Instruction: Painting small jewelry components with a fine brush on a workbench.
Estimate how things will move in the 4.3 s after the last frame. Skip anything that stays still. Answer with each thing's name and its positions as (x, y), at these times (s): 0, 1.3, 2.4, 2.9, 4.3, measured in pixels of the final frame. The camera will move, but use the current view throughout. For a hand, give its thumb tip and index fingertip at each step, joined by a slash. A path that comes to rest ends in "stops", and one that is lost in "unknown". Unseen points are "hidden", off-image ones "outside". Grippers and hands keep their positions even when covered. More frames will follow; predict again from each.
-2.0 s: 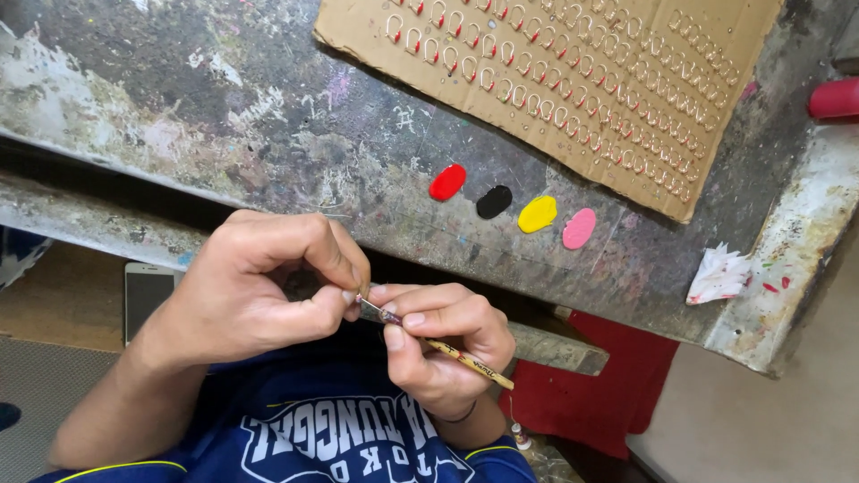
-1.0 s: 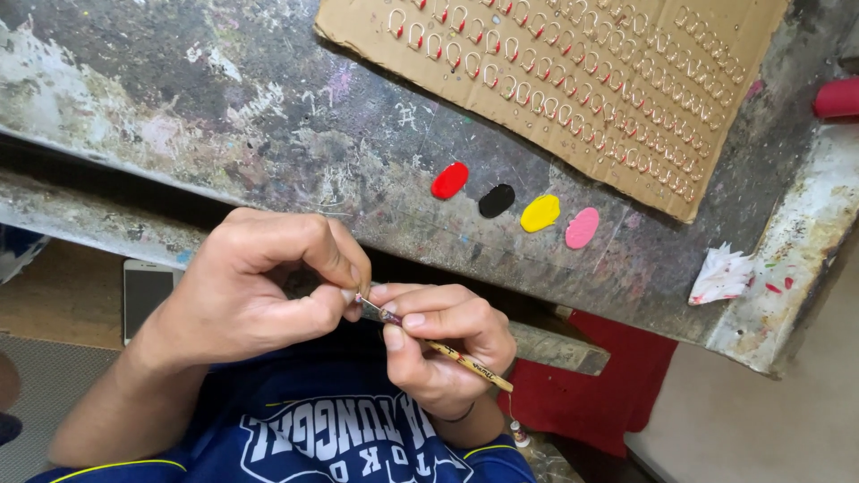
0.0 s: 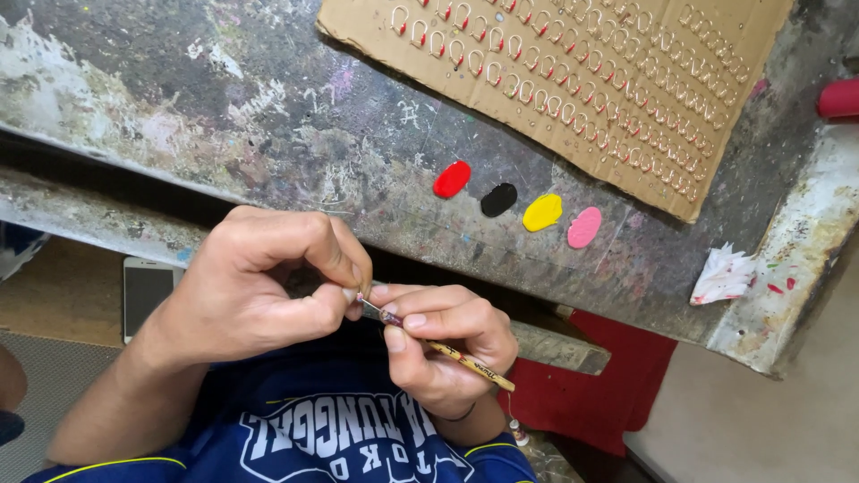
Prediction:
fine brush with yellow patterned handle: (439, 346) (615, 363) (534, 270) (530, 256) (458, 325)
small metal jewelry hook: (358, 295) (365, 288) (388, 267) stops
left hand: (344, 287)/(336, 299) (360, 277)/(352, 285) (378, 264)/(375, 280) (374, 265)/(374, 279) (375, 267)/(367, 278)
right hand: (389, 328)/(416, 326) (597, 318)/(617, 338) (515, 242)/(520, 244) (511, 232)/(520, 232) (419, 300)/(446, 308)

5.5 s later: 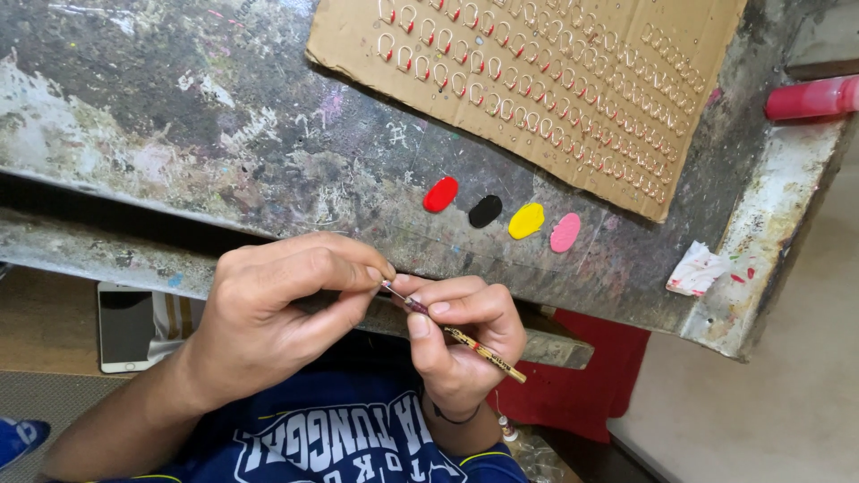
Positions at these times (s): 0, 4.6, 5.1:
fine brush with yellow patterned handle: (455, 334) (710, 369) (708, 368)
right hand: (416, 312)/(439, 317) (702, 333)/(702, 337) (698, 335)/(700, 339)

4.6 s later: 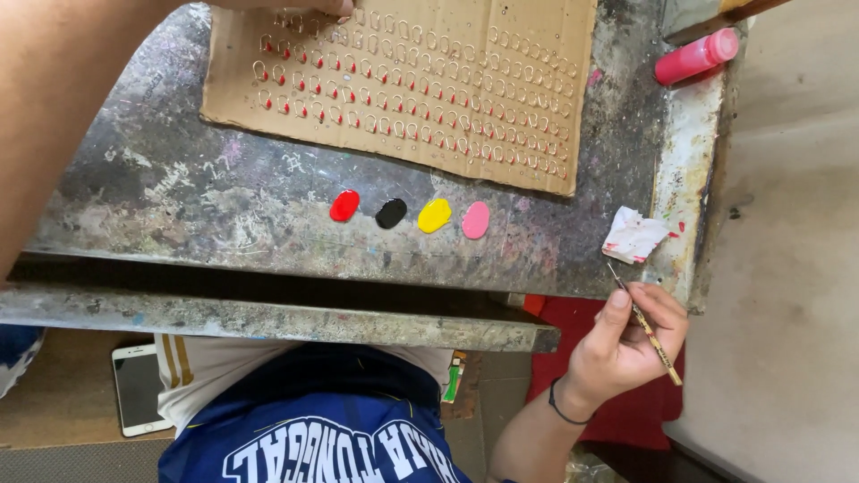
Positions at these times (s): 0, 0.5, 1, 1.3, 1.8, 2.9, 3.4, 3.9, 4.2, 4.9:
fine brush with yellow patterned handle: (644, 325) (642, 324) (602, 330) (477, 285) (456, 254) (365, 352) stops
right hand: (628, 292)/(634, 296) (625, 293)/(632, 298) (573, 297)/(581, 296) (450, 261)/(455, 260) (433, 235)/(433, 232) (329, 340)/(348, 342) (322, 340)/(340, 341) stops

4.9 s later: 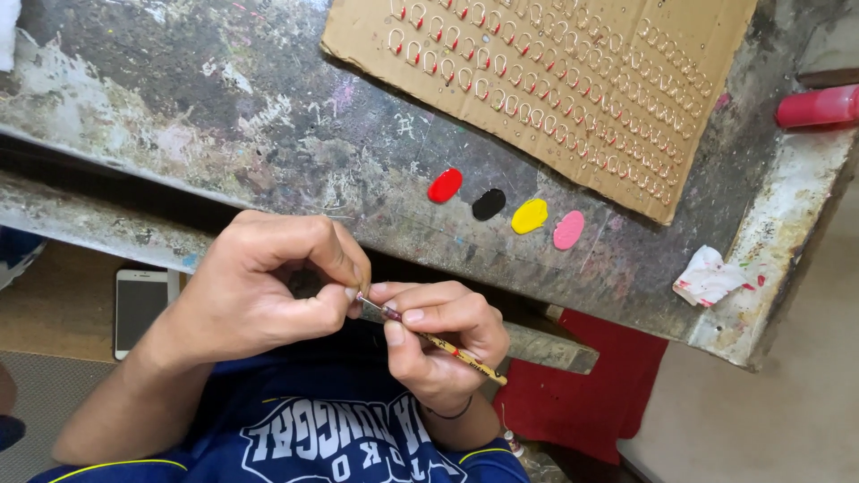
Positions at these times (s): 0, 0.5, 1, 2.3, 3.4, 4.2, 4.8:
fine brush with yellow patterned handle: (435, 341) (434, 341) (561, 361) (524, 266) (469, 331) (451, 322) (449, 320)
small metal jewelry hook: (358, 295) (358, 295) (361, 290) (379, 265) stops
left hand: (346, 286)/(332, 297) (346, 287)/(332, 297) (357, 282)/(346, 286) (370, 264)/(364, 273) stops
right hand: (389, 320)/(413, 321) (389, 322)/(413, 323) (531, 317)/(556, 326) (501, 241)/(508, 241) (454, 320)/(462, 313) (412, 298)/(440, 307) (412, 298)/(438, 304)

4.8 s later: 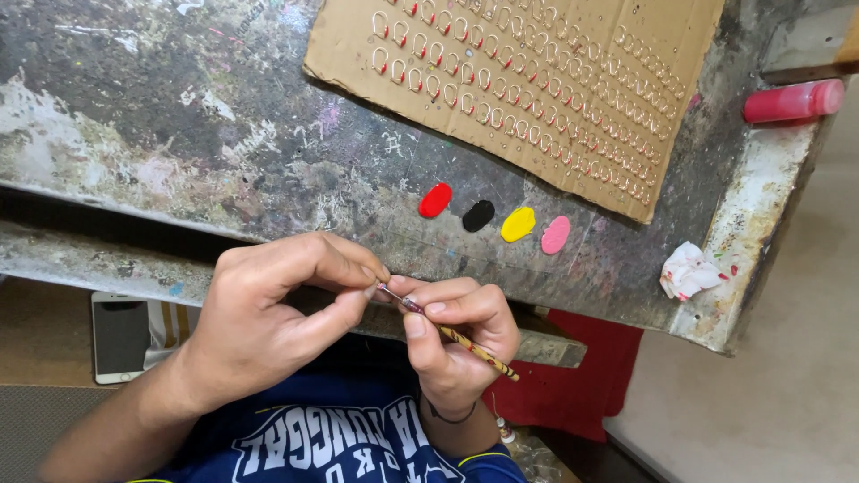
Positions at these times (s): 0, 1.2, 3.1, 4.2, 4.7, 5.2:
fine brush with yellow patterned handle: (450, 333) (538, 358) (618, 373) (627, 373) (628, 371) (613, 370)
small metal jewelry hook: (380, 284) (375, 287) (580, 24) hidden hidden hidden
left hand: (364, 285)/(363, 290) (359, 285)/(362, 295) outside/(555, 3) unknown
right hand: (412, 314)/(437, 318) (515, 318)/(536, 327) (602, 343)/(610, 344) (608, 344)/(615, 345) (611, 340)/(616, 344) (592, 342)/(595, 336)

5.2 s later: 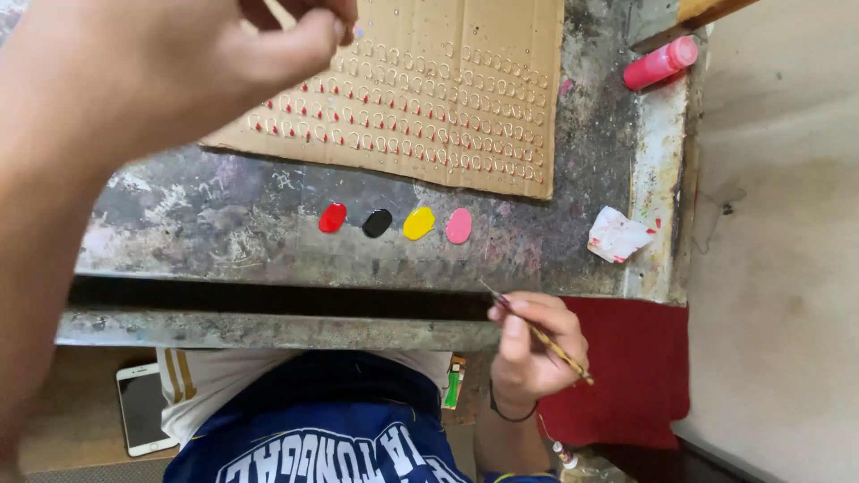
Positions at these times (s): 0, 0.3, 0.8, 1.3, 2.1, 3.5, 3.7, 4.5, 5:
fine brush with yellow patterned handle: (538, 334) (454, 271) (440, 254) (446, 253) (348, 348) (344, 348) (344, 348) (340, 347) (551, 316)
small metal jewelry hook: (357, 31) (278, 316) (271, 318) (263, 313) (266, 320) (264, 322) (264, 323) (265, 322) (271, 310)
left hand: (319, 66)/(318, 74) (270, 308)/(271, 320) (260, 315)/(260, 323) (255, 309)/(255, 317) (258, 316)/(245, 326) (257, 317)/(244, 327) (258, 316)/(244, 326) (256, 317)/(244, 324) (260, 308)/(260, 308)
right hand: (512, 311)/(518, 306) (429, 251)/(427, 252) (417, 238)/(416, 235) (424, 237)/(428, 234) (308, 340)/(326, 338) (305, 342)/(324, 337) (302, 342)/(321, 337) (302, 341)/(318, 337) (532, 279)/(546, 288)

